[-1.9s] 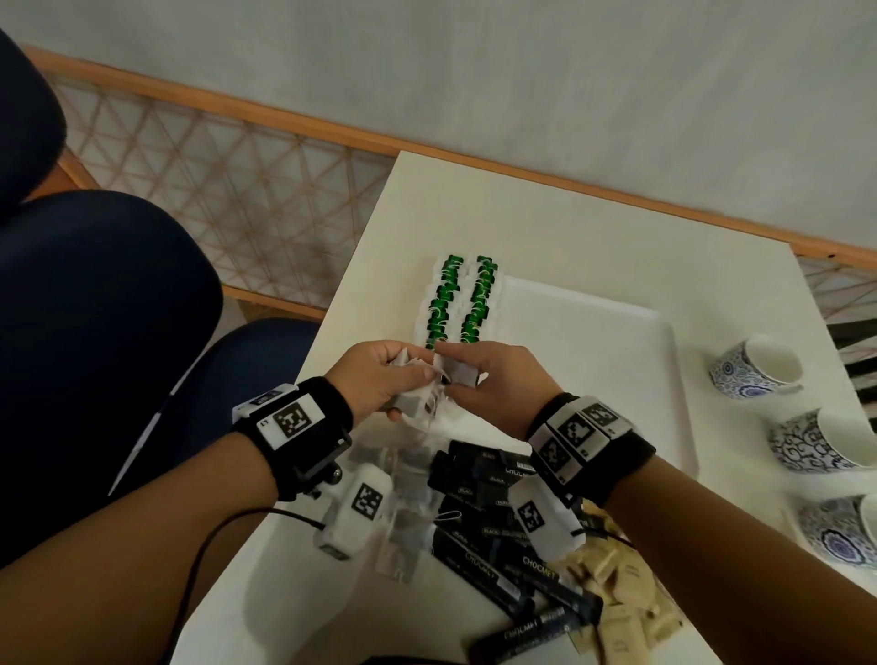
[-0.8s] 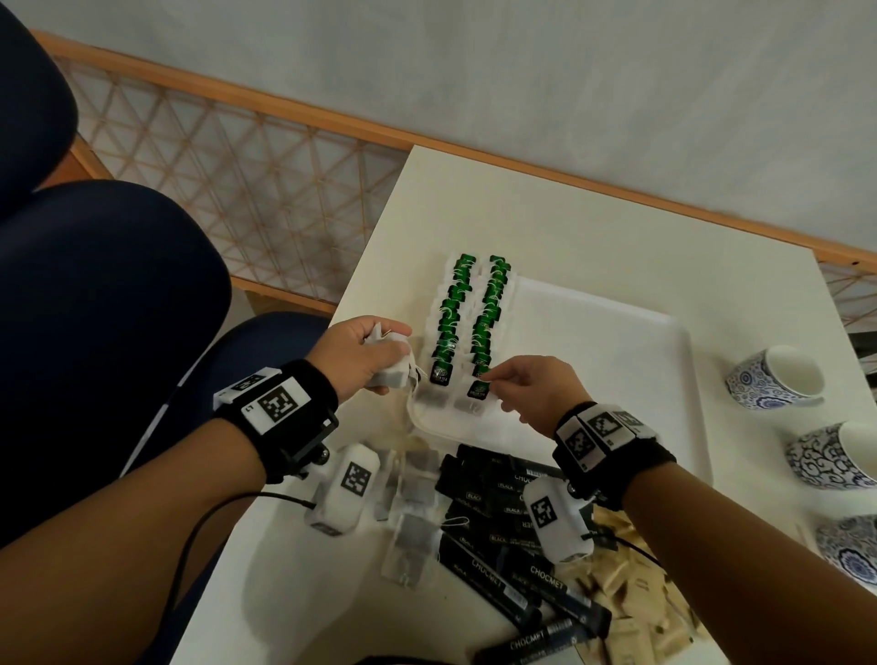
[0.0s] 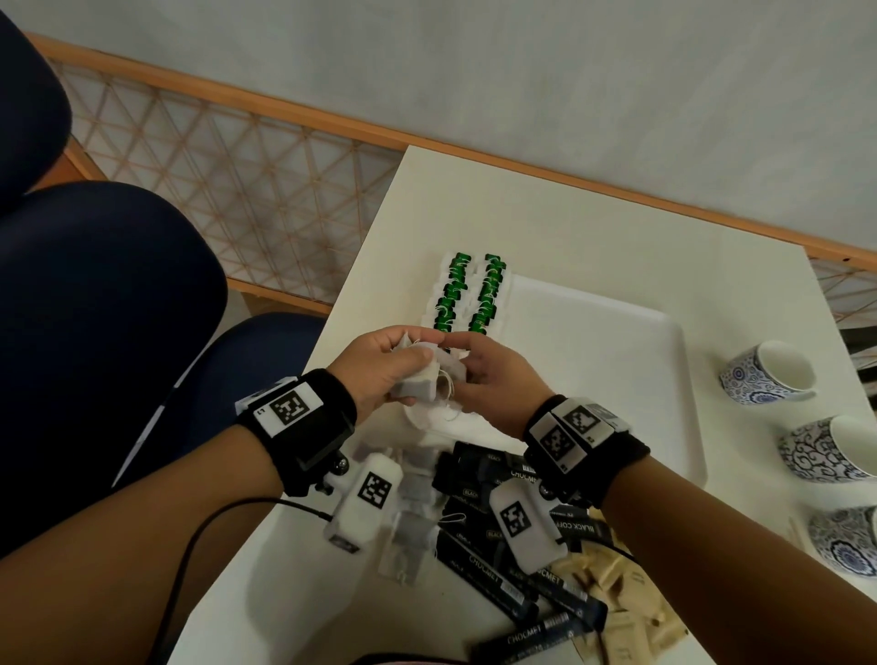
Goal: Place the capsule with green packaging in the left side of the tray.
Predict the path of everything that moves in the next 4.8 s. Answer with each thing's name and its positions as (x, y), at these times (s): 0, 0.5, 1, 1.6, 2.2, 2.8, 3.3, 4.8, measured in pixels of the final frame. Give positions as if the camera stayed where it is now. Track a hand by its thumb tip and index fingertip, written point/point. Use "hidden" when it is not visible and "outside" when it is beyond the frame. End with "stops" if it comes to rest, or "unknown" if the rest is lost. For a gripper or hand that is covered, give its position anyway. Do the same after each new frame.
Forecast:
bunch of white tea bags: (418, 376) (411, 396) (417, 411) (413, 377) (357, 350) (408, 360) (426, 381) (395, 343)
tea bag with green tag: (447, 363) (452, 378) (457, 384) (452, 372) (424, 398) (431, 394) stops
tea bag with green tag: hidden hidden hidden hidden hidden hidden (438, 372) (506, 430)
left hand: (430, 351)/(443, 339) (429, 369)/(437, 360) (451, 392)/(464, 394) (432, 375)/(440, 348) (361, 326)/(363, 316) (410, 336)/(416, 326) (437, 346)/(446, 342) (387, 335)/(399, 312)
right hand: (438, 385)/(434, 347) (458, 375)/(445, 358) (485, 378)/(433, 352) (456, 358)/(453, 354) (440, 387)/(430, 380) (440, 373)/(432, 332) (459, 358)/(454, 356) (515, 426)/(501, 418)

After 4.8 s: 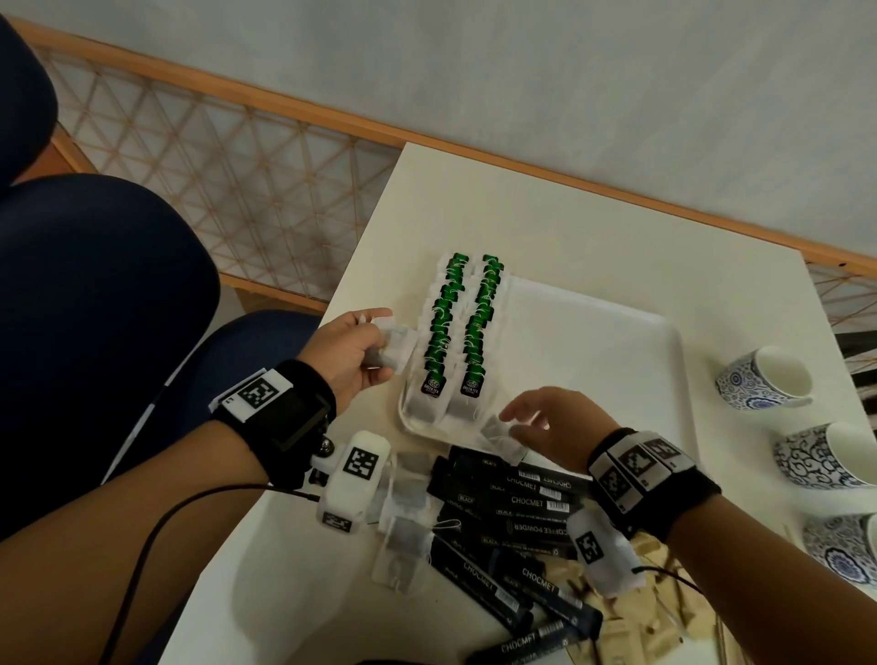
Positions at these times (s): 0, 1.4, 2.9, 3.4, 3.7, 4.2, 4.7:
bunch of white tea bags: (391, 346) (409, 350) (406, 345) (403, 345) (418, 348) hidden hidden
tea bag with green tag: (503, 435) (481, 421) (469, 399) (466, 416) stops
left hand: (382, 338)/(395, 314) (405, 356)/(411, 322) (409, 343)/(420, 327) (406, 326)/(414, 322) (404, 332)/(428, 327) (424, 371)/(446, 355) (445, 390)/(437, 388)
right hand: (511, 431)/(497, 423) (488, 409)/(476, 406) (483, 371)/(466, 371) (472, 405)/(451, 408) (468, 394)/(454, 373) (458, 349)/(447, 344) (455, 360)/(440, 352)

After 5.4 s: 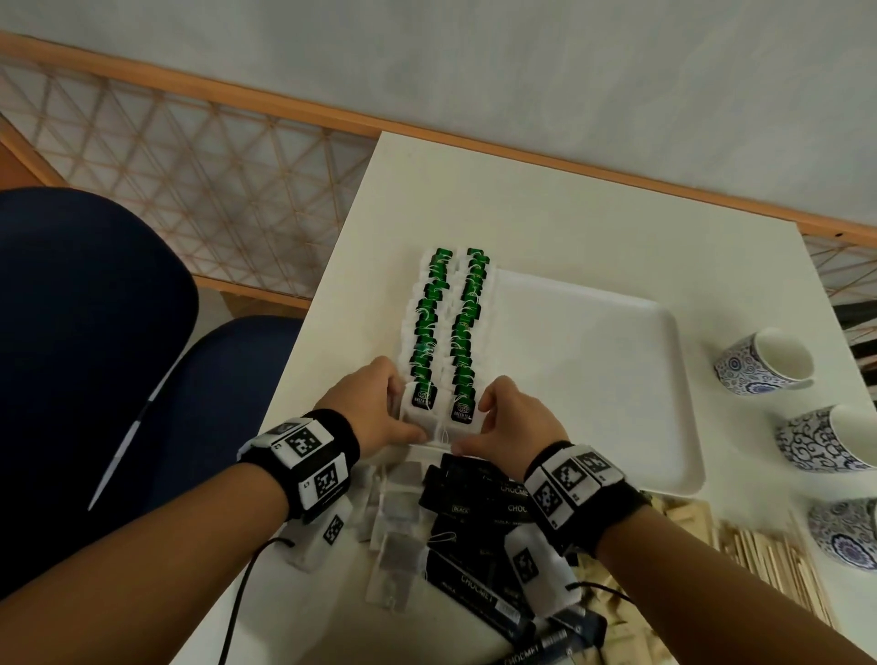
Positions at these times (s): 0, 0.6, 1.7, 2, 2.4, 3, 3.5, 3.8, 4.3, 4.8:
pile of loose tea bags: (392, 513) (392, 513) (392, 513) (392, 513) (392, 513) (392, 513) (375, 490) (375, 487) (394, 501) (383, 501)
left hand: (432, 436)/(399, 397) (428, 404)/(416, 340) (408, 311)/(403, 278) (420, 292)/(403, 266) (422, 292)/(410, 260) (359, 476)/(367, 442) (369, 520)/(362, 493) (373, 494)/(374, 471) (392, 540)/(410, 490) (376, 507)/(376, 485)
right hand: (448, 440)/(484, 408) (444, 409)/(454, 367) (500, 348)/(480, 331) (507, 325)/(493, 303) (501, 317)/(486, 306) (479, 429)/(464, 425) (395, 607)/(396, 557) (403, 551)/(387, 554) (428, 604)/(415, 583) (419, 612)/(406, 587)

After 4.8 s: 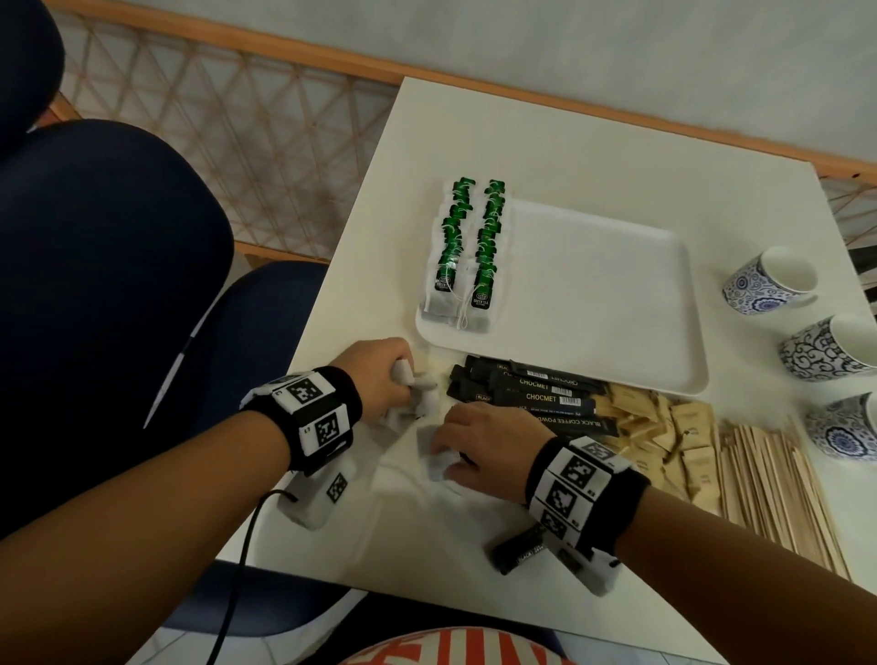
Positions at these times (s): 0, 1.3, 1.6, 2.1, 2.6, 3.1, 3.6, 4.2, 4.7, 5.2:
pile of loose tea bags: (414, 389) (422, 397) (415, 397) (416, 401) (407, 412) (413, 404) (411, 391) (409, 358) (443, 333) (444, 323)
tea bag with green tag: (437, 454) (438, 449) (445, 413) (484, 326) (440, 318) (438, 299) stops
tea bag with green tag: hidden hidden hidden (435, 430) (435, 430) (435, 430) (434, 434) (455, 367) (477, 340) (476, 335)
left hand: (408, 393)/(408, 375) (420, 415)/(426, 375) (419, 410)/(415, 395) (408, 388)/(425, 385) (420, 427)/(422, 393) (418, 411)/(415, 383) (410, 392)/(411, 378) (410, 364)/(417, 368) (473, 358)/(468, 342) (471, 343)/(461, 335)
right hand: (448, 472)/(436, 455) (478, 479)/(485, 478) (461, 409)/(474, 412) (515, 322)/(484, 296) (445, 314)/(433, 318) (447, 295)/(438, 270) (443, 432)/(435, 423) (452, 369)/(442, 351) (484, 342)/(470, 316) (476, 345)/(483, 340)

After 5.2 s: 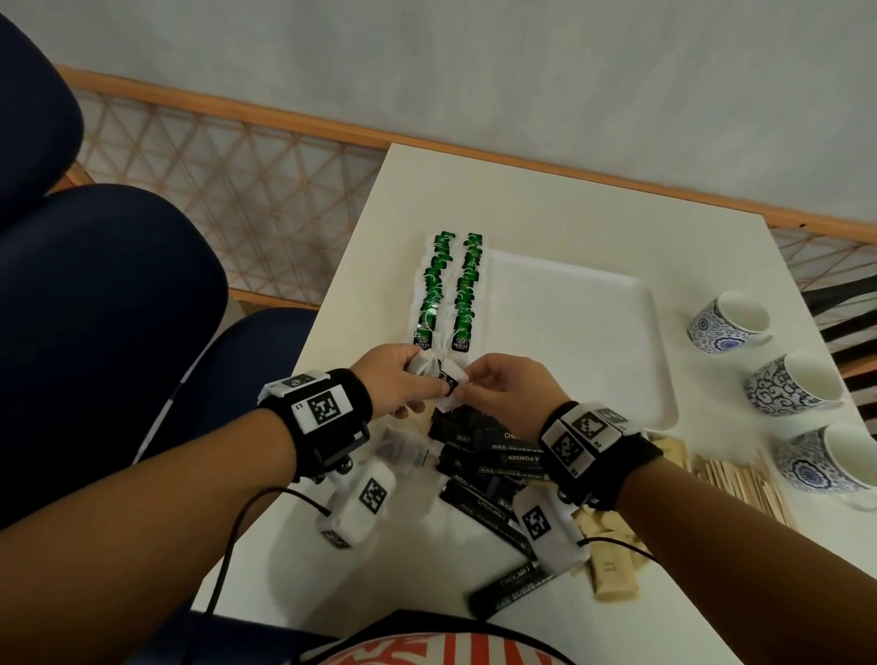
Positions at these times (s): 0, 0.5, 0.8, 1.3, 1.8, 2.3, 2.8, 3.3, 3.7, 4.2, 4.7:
pile of loose tea bags: (425, 366) (426, 363) (409, 385) (402, 424) (406, 404) (433, 386) (438, 375) (438, 373) (443, 376) (423, 350) (407, 334)
tea bag with green tag: (452, 377) (459, 377) (457, 372) (458, 352) (448, 352) (464, 351) (466, 336) (469, 343) (468, 341) (462, 334) (462, 334)
left hand: (449, 385)/(439, 378) (444, 386)/(438, 377) (423, 407)/(417, 397) (408, 453)/(397, 428) (415, 422)/(405, 410) (449, 402)/(464, 374) (452, 391)/(457, 368) (450, 392)/(463, 361) (458, 389)/(471, 370) (429, 370)/(443, 356) (419, 341)/(430, 325)
right hand: (453, 387)/(460, 382) (448, 389)/(459, 383) (463, 366)/(462, 370) (460, 356)/(475, 351) (458, 353)/(473, 334) (474, 353)/(474, 353) (477, 349)/(493, 345) (468, 367)/(484, 348) (458, 364)/(482, 344) (481, 376)/(472, 376) (472, 355)/(459, 344)

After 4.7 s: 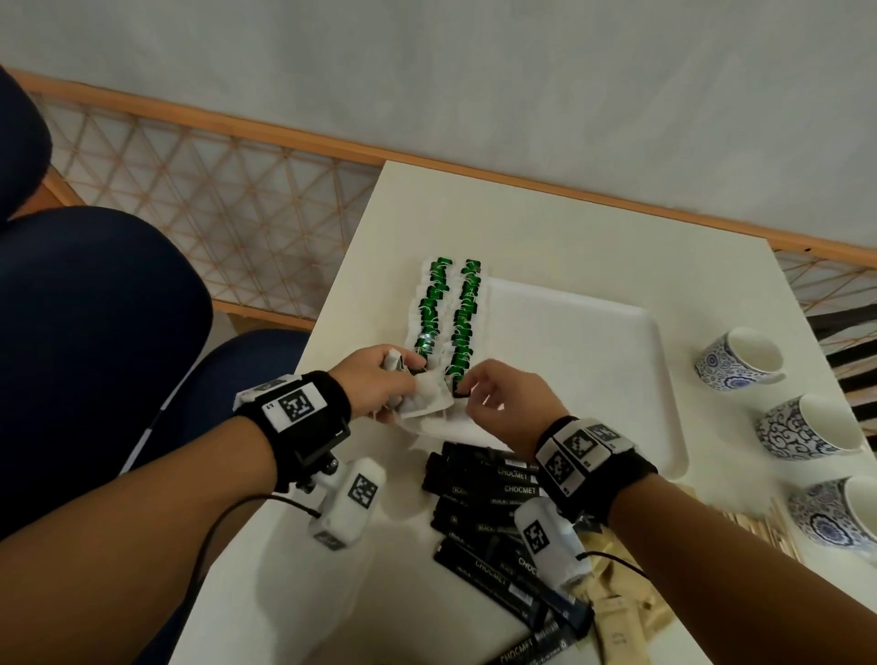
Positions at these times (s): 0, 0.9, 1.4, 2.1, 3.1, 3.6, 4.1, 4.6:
pile of loose tea bags: (400, 378) (346, 392) (402, 408) (381, 398) (407, 408) (416, 411) (421, 407) (424, 402)
tea bag with green tag: hidden hidden (427, 399) (469, 416) stops
tea bag with green tag: hidden hidden hidden hidden (438, 395) (466, 389) (453, 387) (453, 386)
left hand: (413, 387)/(425, 368) (376, 358)/(371, 371) (422, 320)/(452, 394) (387, 383)/(410, 384) (445, 369)/(460, 375) (460, 394)/(461, 382) (469, 368)/(457, 375) (466, 364)/(459, 372)
right hand: (471, 402)/(457, 390) (431, 386)/(420, 385) (444, 396)/(417, 379) (477, 401)/(465, 398) (453, 380)/(449, 377) (462, 373)/(464, 345) (449, 381)/(449, 354) (451, 394)/(456, 362)

